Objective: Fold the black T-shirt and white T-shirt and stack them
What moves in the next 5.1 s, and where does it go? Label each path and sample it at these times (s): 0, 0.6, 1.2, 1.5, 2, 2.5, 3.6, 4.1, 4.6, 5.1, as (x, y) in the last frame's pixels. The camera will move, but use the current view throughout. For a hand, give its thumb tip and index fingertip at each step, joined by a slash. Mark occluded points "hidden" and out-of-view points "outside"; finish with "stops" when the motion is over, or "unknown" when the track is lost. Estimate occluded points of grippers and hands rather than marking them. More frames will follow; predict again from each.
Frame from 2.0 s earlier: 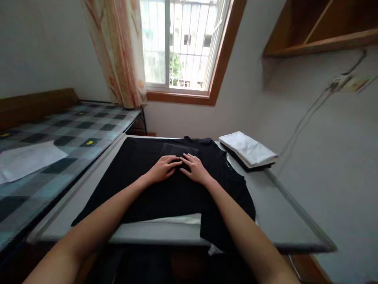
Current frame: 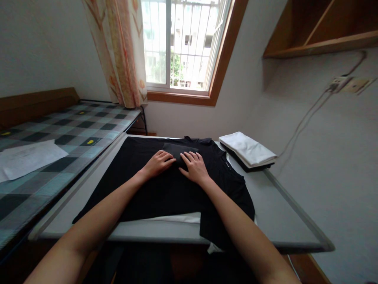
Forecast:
folded black T-shirt: (180, 153) (180, 149) (256, 103) (251, 143) stops
black T-shirt with white lettering: (174, 184) (174, 184) (174, 184) (174, 184) (174, 184) (173, 177) (170, 160) stops
white T-shirt: (213, 248) (213, 248) (213, 248) (213, 248) (213, 248) (212, 249) (220, 228) (219, 227) (217, 223) (217, 223)
left hand: (172, 164)/(176, 162) (162, 150)/(164, 147) (166, 160)/(167, 159) (167, 160)/(168, 159) (167, 162)/(169, 159) (156, 174)/(154, 162) (154, 158)/(154, 152) (166, 169)/(161, 156) (161, 164)/(160, 155) (160, 164)/(159, 155)
right hand: (180, 168)/(180, 154) (191, 149)/(189, 143) (260, 108)/(262, 106) (237, 154)/(242, 146) (200, 170)/(204, 160) (203, 171)/(205, 161) (202, 164)/(201, 157) (208, 163)/(209, 157) (215, 160)/(217, 156) (212, 159)/(214, 155)

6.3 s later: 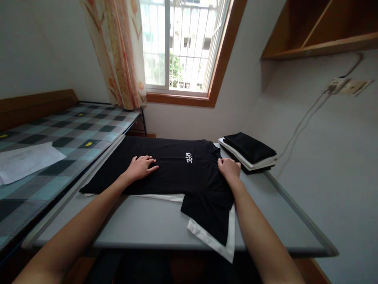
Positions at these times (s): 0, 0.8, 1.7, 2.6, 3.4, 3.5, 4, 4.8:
right hand: (220, 160)/(221, 164) (225, 159)/(224, 158) (228, 157)/(226, 155) (219, 160)/(218, 160) (221, 156)/(219, 153) (221, 156)/(218, 154) (218, 156)/(218, 156) (218, 157)/(222, 154)

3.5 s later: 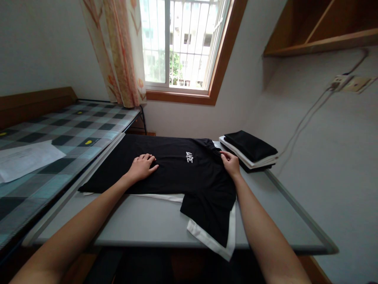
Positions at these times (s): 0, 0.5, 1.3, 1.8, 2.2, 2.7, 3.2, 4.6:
white T-shirt: (213, 242) (213, 242) (213, 242) (213, 242) (213, 242) (213, 242) (214, 242) (211, 219)
left hand: (158, 166)/(155, 161) (158, 165)/(155, 161) (158, 165)/(155, 161) (158, 166)/(155, 161) (158, 166)/(155, 161) (158, 166)/(155, 161) (158, 165)/(157, 158) (150, 161)/(145, 152)
right hand: (222, 154)/(219, 152) (218, 155)/(218, 155) (219, 155)/(222, 152) (219, 155)/(221, 157) (221, 161)/(224, 153) (224, 159)/(225, 161) (206, 162)/(208, 156) (201, 160)/(205, 153)

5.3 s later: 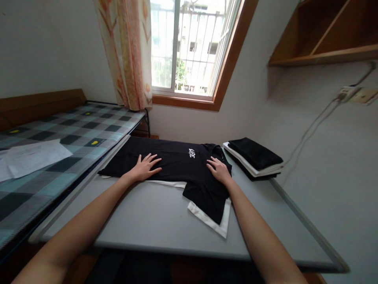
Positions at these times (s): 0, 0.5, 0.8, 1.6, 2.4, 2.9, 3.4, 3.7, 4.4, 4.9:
white T-shirt: (211, 221) (211, 220) (211, 220) (211, 220) (211, 220) (211, 221) (214, 229) (213, 213) stops
left hand: (161, 169)/(162, 160) (172, 181)/(171, 179) (170, 177)/(169, 180) (162, 169)/(161, 159) (155, 163)/(153, 154) (155, 164)/(152, 155) (155, 168)/(151, 158) (145, 157)/(140, 151) (162, 163)/(163, 162) (185, 198)/(194, 200)
right hand: (208, 165)/(206, 161) (198, 168)/(199, 172) (199, 168)/(199, 171) (198, 169)/(198, 171) (205, 166)/(206, 161) (206, 166)/(206, 162) (209, 163)/(209, 162) (210, 164)/(212, 160) (220, 160)/(219, 160) (223, 159)/(219, 161)

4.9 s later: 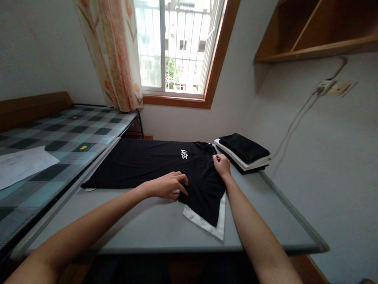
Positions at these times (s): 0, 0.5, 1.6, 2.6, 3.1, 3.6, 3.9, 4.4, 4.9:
left hand: (178, 196)/(187, 197) (186, 168)/(186, 166) (188, 178)/(192, 172) (180, 176)/(188, 170) (182, 185)/(185, 170) (182, 189)/(183, 186) (180, 189)/(182, 189) (176, 193)/(179, 189) (170, 190)/(174, 191)
right hand: (214, 156)/(211, 158) (210, 152)/(207, 158) (203, 167)/(198, 163) (198, 162)/(193, 161) (205, 171)/(210, 173) (207, 167)/(209, 169) (206, 163)/(208, 165) (206, 168)/(210, 169) (206, 166)/(210, 168)

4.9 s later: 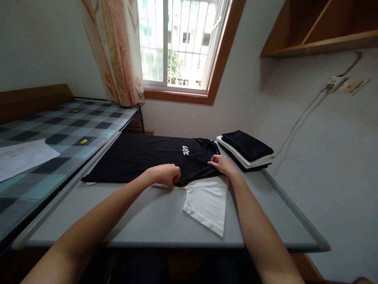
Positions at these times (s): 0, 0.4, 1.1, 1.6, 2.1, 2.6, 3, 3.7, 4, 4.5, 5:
left hand: (171, 186)/(174, 187) (164, 182)/(165, 183) (161, 184)/(163, 183) (161, 185)/(162, 188) (162, 189)/(162, 191) (163, 189)/(163, 191) (171, 190)/(174, 186) (179, 171)/(179, 165) (189, 167)/(189, 160) (183, 166)/(186, 163) (176, 183)/(183, 169)
right hand: (208, 162)/(212, 164) (188, 187)/(189, 181) (187, 187)/(183, 186) (191, 185)/(185, 187) (192, 186)/(186, 187) (191, 189)/(186, 190) (200, 163)/(203, 165) (208, 166)/(213, 170) (208, 166)/(212, 169) (207, 162)/(211, 166) (208, 162)/(213, 166)

